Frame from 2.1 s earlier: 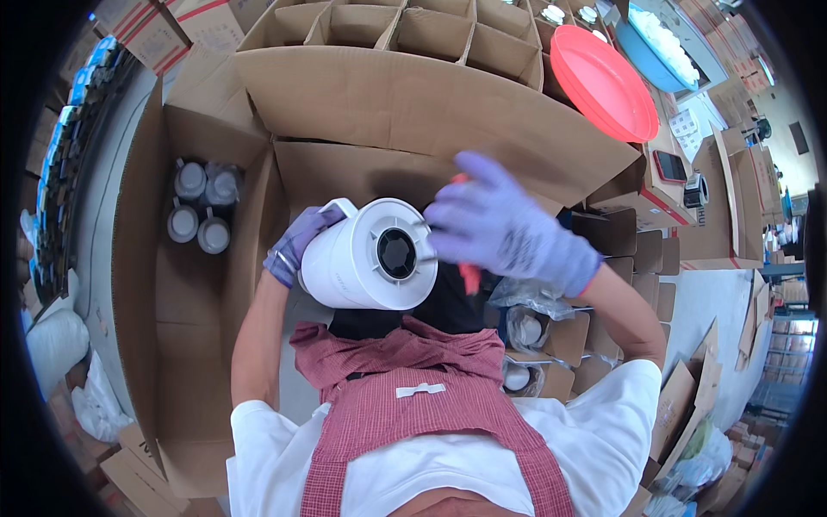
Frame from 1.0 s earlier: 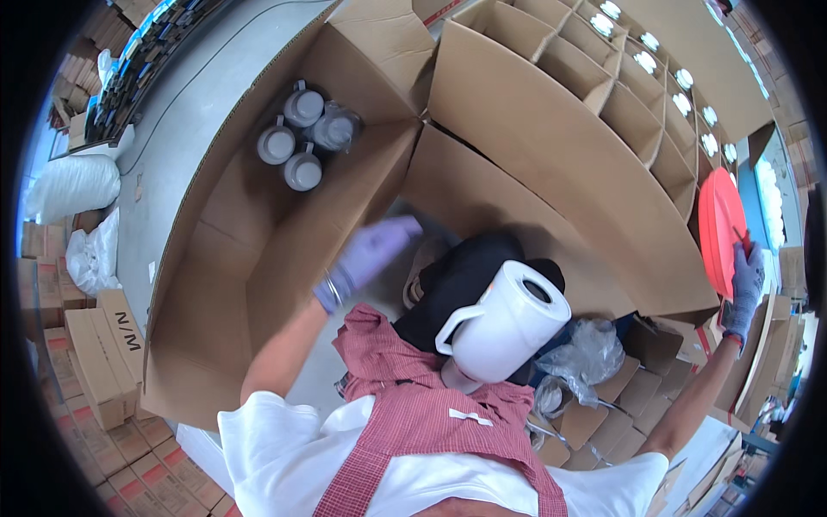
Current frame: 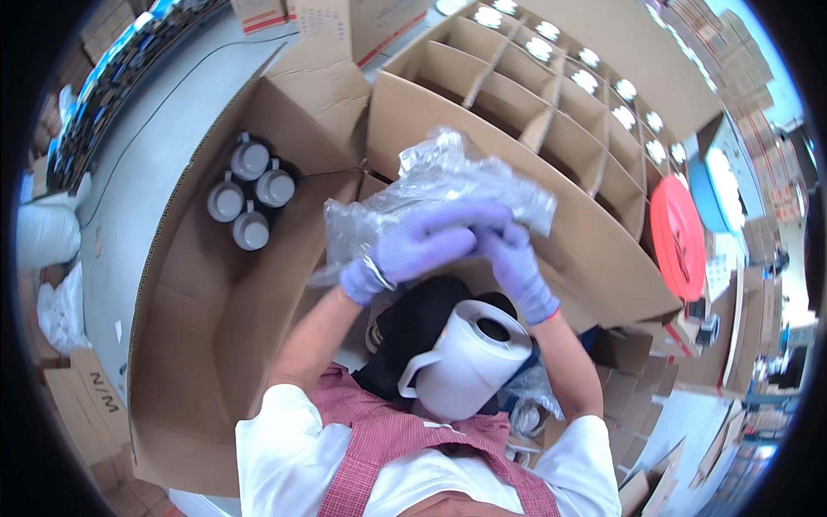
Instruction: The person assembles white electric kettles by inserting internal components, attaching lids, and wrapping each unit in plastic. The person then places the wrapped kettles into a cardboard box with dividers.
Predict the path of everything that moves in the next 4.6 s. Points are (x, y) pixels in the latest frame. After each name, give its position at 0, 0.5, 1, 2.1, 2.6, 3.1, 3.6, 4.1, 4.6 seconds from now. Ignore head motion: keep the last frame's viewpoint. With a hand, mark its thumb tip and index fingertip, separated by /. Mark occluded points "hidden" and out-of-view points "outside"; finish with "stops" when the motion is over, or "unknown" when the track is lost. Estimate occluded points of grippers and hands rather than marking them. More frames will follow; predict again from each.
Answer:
white kettle: (467, 361) (467, 361) (467, 361) (457, 369) (601, 411) (570, 442) (578, 442) hidden hidden
clear plastic bag: (433, 194) (576, 222) (527, 273) (443, 357) (607, 428) (577, 448) (579, 439) hidden hidden
left hand: (469, 244)/(495, 216) (508, 255)/(528, 223) (467, 265)/(453, 282) (396, 361)/(400, 340) (540, 447)/(542, 440) (492, 353)/(505, 338) (266, 244)/(259, 234) (237, 197)/(207, 203) (246, 212)/(228, 183)
right hand: (475, 232)/(468, 221) (603, 259)/(574, 218) (531, 303)/(548, 279) (466, 437)/(483, 413) (566, 465)/(583, 463) (600, 445)/(608, 445) (594, 424)/(608, 428) (625, 414)/(640, 409) (591, 365)/(606, 348)

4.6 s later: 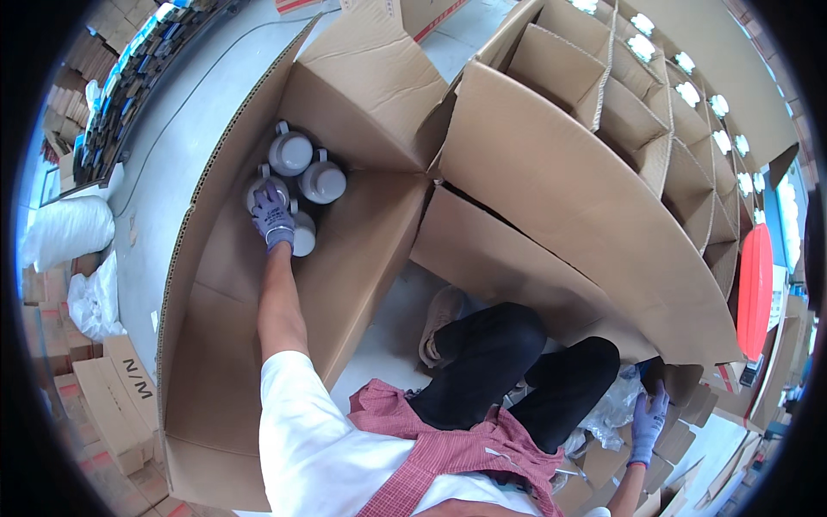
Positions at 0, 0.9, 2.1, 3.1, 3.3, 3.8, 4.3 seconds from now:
white kettle: (265, 193) (637, 408) (634, 385) (557, 465) (550, 458) (535, 443) (546, 441)
white cup-shaped cap: (265, 195) (546, 451) (632, 442) (760, 323) stops
round white base with black center: hidden (695, 387) hidden hidden (582, 451) (552, 411) (571, 404)
left hand: (290, 209)/(269, 179) (463, 388)/(485, 404) (562, 262)/(576, 275) (542, 421)/(566, 405) (541, 421)/(567, 404) (507, 371)/(520, 377) (502, 386)/(525, 386)
right hand: (644, 400)/(661, 383) (655, 432)/(676, 388) (606, 451)/(649, 434) (591, 422)/(591, 415) (621, 395)/(617, 390) (557, 426)/(565, 412) (596, 393)/(601, 377)

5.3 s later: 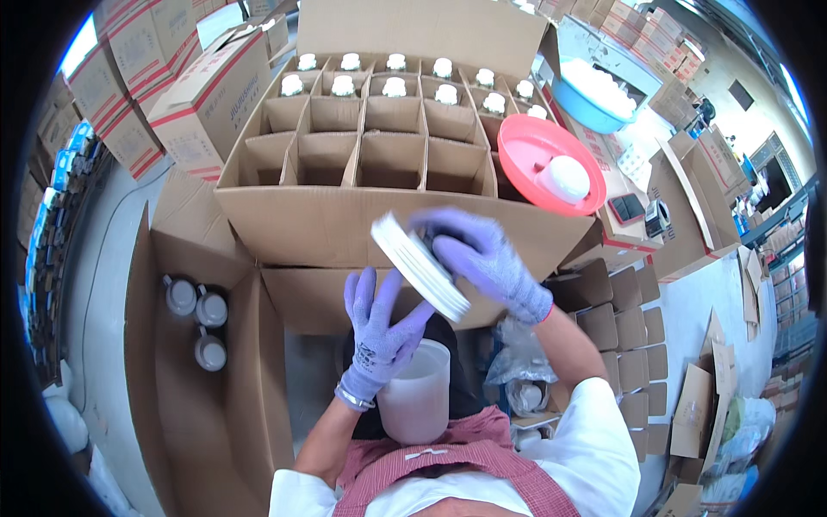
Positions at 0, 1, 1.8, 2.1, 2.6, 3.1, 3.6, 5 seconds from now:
white kettle: (415, 392) (420, 382) (410, 404) (377, 423) (393, 382) (394, 364) (412, 405) (414, 402)
round white base with black center: (421, 266) (439, 148) (439, 148) (439, 148) (439, 148) (439, 148) (439, 148) (406, 366)
silver glass liner: (536, 114) (551, 89) (368, 337) (385, 340) (416, 343) hidden hidden hidden
left hand: (423, 329)/(434, 301) (436, 326)/(440, 306) (358, 340)/(341, 291) (310, 407)/(322, 396) (396, 403)/(372, 361) (356, 353)/(363, 331) (412, 390)/(423, 373) (396, 400)/(417, 369)
right hand: (436, 241)/(431, 206) (552, 77)/(554, 62) (453, 386)/(454, 348) (430, 441)/(429, 391) (413, 396)/(415, 317) (451, 399)/(465, 347) (423, 162)/(409, 126) (439, 313)/(430, 310)

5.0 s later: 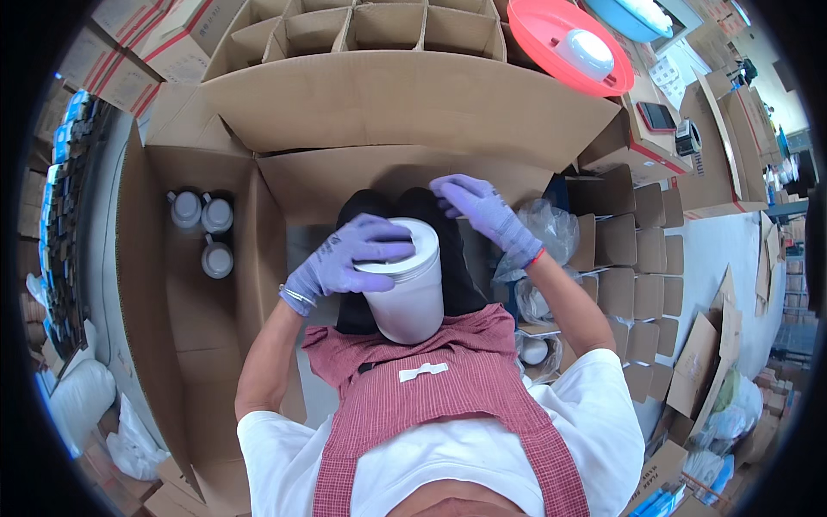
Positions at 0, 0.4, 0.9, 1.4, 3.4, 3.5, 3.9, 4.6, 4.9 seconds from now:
white kettle: (403, 287) (409, 301) (410, 290) (404, 292) (434, 277) (432, 279) (425, 276) (428, 252) (437, 233)
round white base with black center: (398, 246) (404, 267) (407, 253) (373, 183) (492, 259) (490, 262) (487, 263) (484, 224) (500, 224)
left hand: (386, 285)/(410, 250) (401, 293)/(417, 261) (400, 301)/(405, 229) (364, 220)/(370, 180) (385, 252)/(401, 245) (385, 251)/(402, 247) (392, 260)/(406, 247) (382, 210)/(398, 204) (391, 218)/(408, 209)
right hand: (440, 191)/(431, 188) (399, 247)/(388, 237) (419, 177)/(397, 205) (398, 186)/(391, 169) (485, 232)/(470, 199) (482, 243)/(466, 204) (465, 264)/(448, 223) (486, 215)/(474, 164) (480, 201)/(475, 167)

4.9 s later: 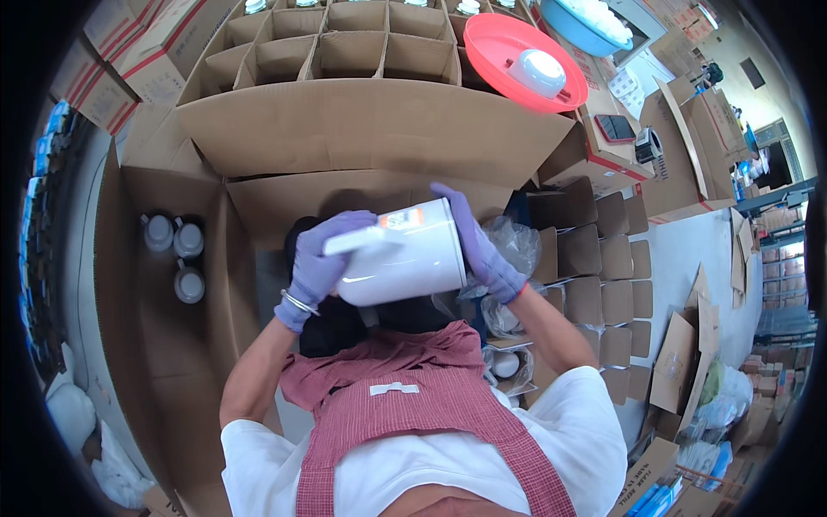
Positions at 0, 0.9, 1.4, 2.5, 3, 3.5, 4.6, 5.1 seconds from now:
white kettle: (397, 253) (384, 251) (293, 197) (348, 268) (361, 295) (370, 298) stops
white cup-shaped cap: (538, 72) (538, 72) (540, 61) (380, 332) (371, 353) hidden hidden (370, 358)
round white base with black center: (457, 242) (437, 222) hidden (324, 219) (355, 258) (371, 258) stops
clear plastic bag: (512, 244) (512, 244) (512, 244) (512, 244) (499, 238) (518, 262) (504, 220) (410, 219)
left hand: (354, 241)/(369, 232) (330, 220)/(341, 215) (287, 250)/(298, 222) (322, 316)/(313, 294) (328, 342)/(329, 329) (354, 198)/(368, 191) (400, 188)/(394, 184) (373, 209)/(387, 183)
right hand: (438, 221)/(433, 190) (428, 246)/(415, 174) (525, 67)/(542, 30) (446, 266)/(453, 260) (505, 217)/(503, 219) (563, 255)/(557, 259) (556, 224)/(546, 218) (432, 273)/(443, 269)

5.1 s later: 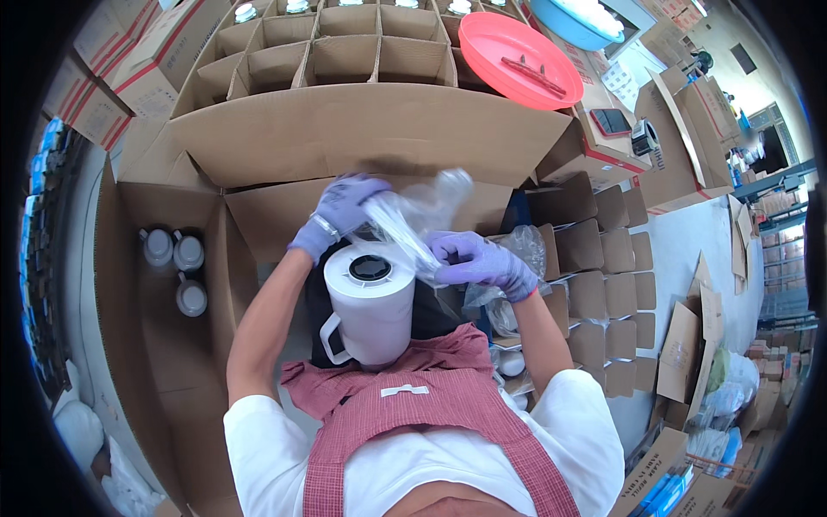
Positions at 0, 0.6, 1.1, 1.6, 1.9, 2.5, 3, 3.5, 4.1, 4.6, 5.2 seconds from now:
white kettle: (371, 305) (371, 305) (371, 305) (357, 279) (477, 225) (584, 266) (596, 250) hidden hidden hidden hidden
white cup-shaped cap: (377, 363) (377, 363) (377, 363) (392, 352) (526, 298) hidden hidden hidden hidden hidden hidden
clear plastic bag: (413, 222) (358, 217) (384, 246) (364, 265) (496, 224) (585, 270) (593, 248) hidden hidden hidden hidden
white kettle: (191, 297) (191, 297) (191, 297) (191, 297) (191, 297) (191, 297) (191, 297) (198, 310) (174, 299) (362, 213) (382, 316)
white cup-shaped cap: (191, 300) (191, 300) (191, 300) (191, 300) (191, 300) (191, 300) (191, 300) (198, 313) (208, 337) (431, 287) (549, 60)
left hand: (375, 213)/(388, 187) (332, 244)/(334, 236) (378, 308)/(349, 248) (321, 303)/(305, 273) (445, 278)/(441, 243) (338, 295)/(348, 271) (193, 306)/(187, 305) (196, 266)/(193, 266) (188, 343)/(197, 329) (368, 275)/(370, 254) (333, 287)/(337, 262)
right hand: (438, 275)/(448, 271) (417, 247)/(420, 233) (431, 295)/(428, 286) (417, 360)/(424, 316) (506, 310)/(536, 283) (596, 255)/(609, 241) (591, 235)/(593, 222) (593, 262)/(595, 262) (324, 318)/(321, 265) (428, 299)/(434, 282) (393, 299)/(384, 267)

